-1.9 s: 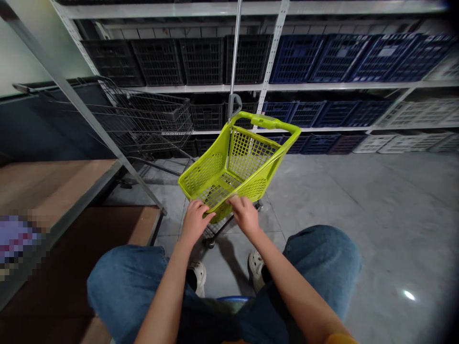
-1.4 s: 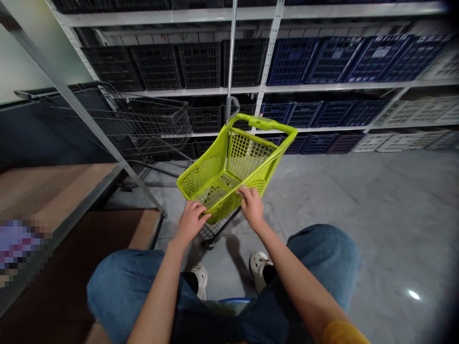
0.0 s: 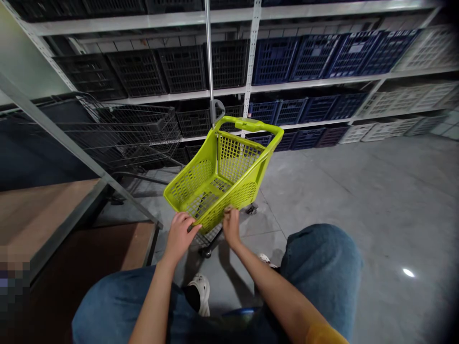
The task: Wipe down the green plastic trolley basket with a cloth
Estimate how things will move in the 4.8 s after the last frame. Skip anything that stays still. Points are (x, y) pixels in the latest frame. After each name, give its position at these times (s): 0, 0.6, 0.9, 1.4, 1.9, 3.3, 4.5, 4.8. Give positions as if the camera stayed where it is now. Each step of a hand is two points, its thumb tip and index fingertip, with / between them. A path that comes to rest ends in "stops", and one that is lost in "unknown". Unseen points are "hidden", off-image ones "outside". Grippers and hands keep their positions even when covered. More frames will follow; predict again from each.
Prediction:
green plastic shopping trolley: (219, 179) (222, 179) (225, 178) (227, 177) (219, 175) (208, 175) stops
small beige cloth: (227, 211) (234, 211) (222, 227) (237, 210) hidden (236, 202) (244, 222) (247, 206)
left hand: (200, 225)/(196, 225) (206, 224)/(202, 225) (208, 224)/(204, 224) (228, 226)/(222, 223) (237, 223)/(234, 214) (219, 216)/(220, 214) (216, 220)/(218, 217) (214, 222)/(215, 219)
right hand: (228, 218)/(225, 215) (233, 218)/(231, 215) (222, 231)/(220, 227) (239, 214)/(241, 206) unknown

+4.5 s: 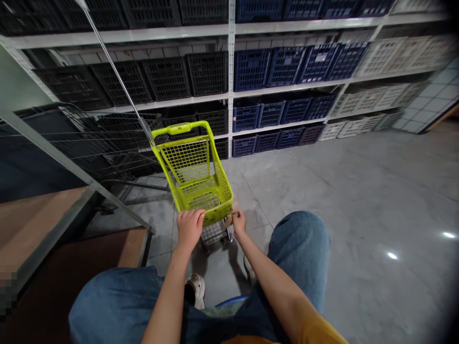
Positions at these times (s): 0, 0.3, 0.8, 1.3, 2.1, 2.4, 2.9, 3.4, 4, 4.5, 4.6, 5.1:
small beige cloth: (231, 217) (232, 202) (235, 197) (236, 205) (209, 205) (229, 193) (238, 197) (229, 209) (227, 209) (229, 206) (228, 211) (225, 197)
right hand: (234, 208)/(231, 207) (234, 203)/(235, 198) (237, 203)/(238, 195) (238, 207)/(237, 202) (218, 211)/(211, 204) (235, 202)/(229, 194) (239, 204)/(237, 198) (233, 208)/(233, 205) (229, 209)/(230, 206) (230, 207)/(232, 203) (230, 211)/(231, 208) (227, 206)/(224, 201)

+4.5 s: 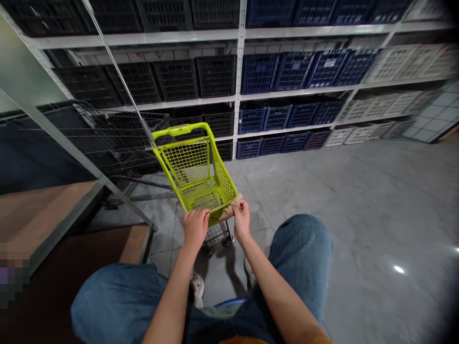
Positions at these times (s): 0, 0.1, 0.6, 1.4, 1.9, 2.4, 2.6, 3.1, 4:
small beige cloth: (232, 206) (232, 211) (230, 197) (230, 199) (223, 203) (220, 219) (221, 224) (219, 227) (225, 217)
right hand: (234, 207)/(236, 204) (233, 211)/(235, 209) (231, 206)/(228, 202) (234, 209)/(227, 199) (227, 213)/(221, 205) (223, 224)/(218, 222) (225, 227)/(220, 226) (223, 228)/(219, 228) (228, 217)/(225, 212)

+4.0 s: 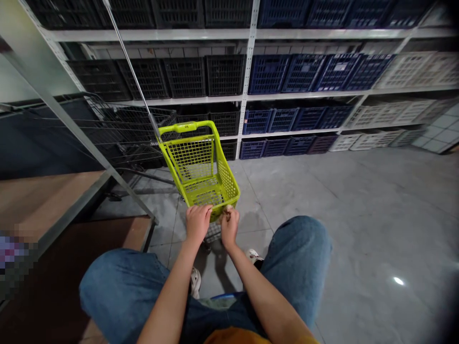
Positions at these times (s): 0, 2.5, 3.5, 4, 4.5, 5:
small beige cloth: (227, 212) (231, 216) (233, 209) (244, 194) (222, 199) (235, 198)
left hand: (211, 210)/(213, 208) (210, 210)/(213, 207) (212, 211)/(215, 207) (217, 213)/(217, 203) (205, 213)/(204, 212) (210, 207)/(210, 199)
right hand: (229, 213)/(227, 208) (237, 212)/(236, 210) (238, 210)/(238, 207) (246, 199)/(242, 192) (225, 211)/(216, 202) (238, 209)/(230, 200)

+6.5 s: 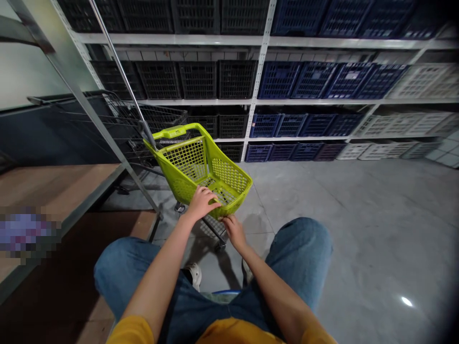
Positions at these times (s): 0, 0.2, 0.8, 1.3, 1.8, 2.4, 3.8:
small beige cloth: (224, 221) (230, 212) (238, 204) (241, 199) (228, 211) (222, 226) (223, 218)
left hand: (220, 204)/(217, 201) (219, 205)/(216, 201) (217, 206)/(214, 203) (214, 207)/(211, 204) (213, 210)/(209, 205) (213, 212)/(207, 205) (218, 207)/(214, 203)
right hand: (226, 223)/(220, 219) (237, 214)/(232, 209) (241, 203)/(238, 199) (242, 199)/(244, 194) (230, 211)/(230, 209) (227, 217)/(226, 219) (227, 218)/(227, 217)

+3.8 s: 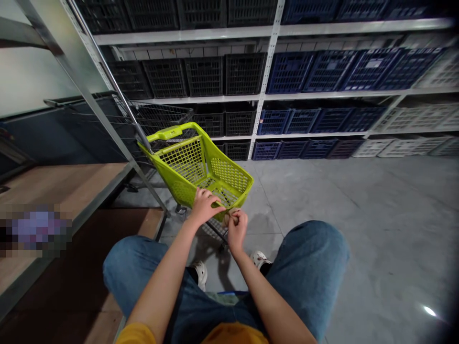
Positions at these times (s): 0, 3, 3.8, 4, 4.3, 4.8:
green plastic shopping trolley: (198, 173) (186, 177) (186, 179) (183, 178) stops
small beige cloth: (229, 218) (231, 221) (225, 205) (218, 207) (237, 187) (225, 206)
left hand: (224, 207)/(220, 203) (219, 212)/(216, 209) (216, 212)/(214, 208) (214, 213)/(213, 209) (213, 217)/(210, 214) (212, 217)/(209, 214)
right hand: (233, 218)/(232, 217) (235, 211)/(237, 214) (229, 211)/(223, 203) (224, 215)/(216, 208) (242, 192)/(235, 186) (230, 212)/(223, 206)

